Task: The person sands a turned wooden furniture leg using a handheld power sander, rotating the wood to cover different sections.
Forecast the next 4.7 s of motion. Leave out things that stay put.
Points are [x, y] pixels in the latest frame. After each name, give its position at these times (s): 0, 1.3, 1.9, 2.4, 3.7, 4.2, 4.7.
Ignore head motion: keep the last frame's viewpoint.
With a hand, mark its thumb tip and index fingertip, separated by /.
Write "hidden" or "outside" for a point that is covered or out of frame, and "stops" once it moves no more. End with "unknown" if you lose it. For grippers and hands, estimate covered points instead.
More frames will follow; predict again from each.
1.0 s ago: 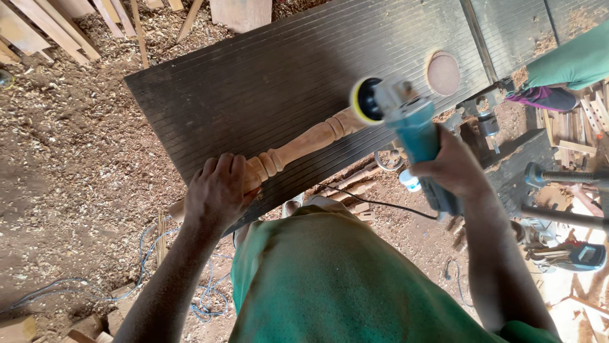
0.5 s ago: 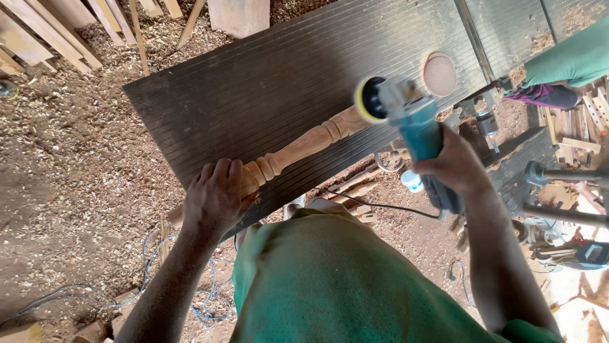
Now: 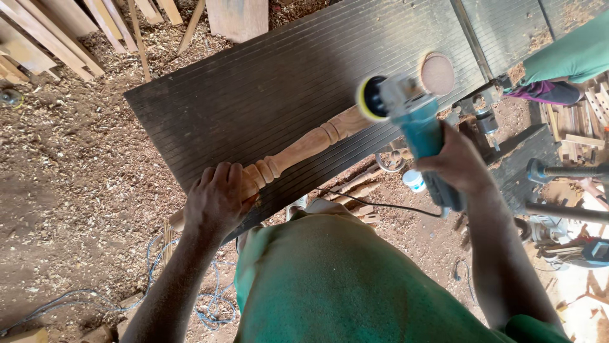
teal handheld power sander: [421, 132] [401, 151] [461, 127] [407, 146] [426, 127] [439, 127] [452, 140]
turned wooden furniture leg: [278, 164] [277, 164] [280, 160] [280, 159] [278, 162] [280, 156] [275, 145]
left hand: [257, 203]/[237, 174] [258, 199]/[237, 176] [257, 197]/[234, 177] [255, 195]/[235, 173] [252, 198]/[235, 175] [254, 195]/[238, 173] [241, 168]/[231, 151]
right hand: [416, 170]/[427, 133] [405, 182]/[414, 141] [452, 160]/[457, 127] [406, 179]/[420, 136] [415, 165]/[427, 129] [432, 161]/[441, 128] [440, 173]/[448, 137]

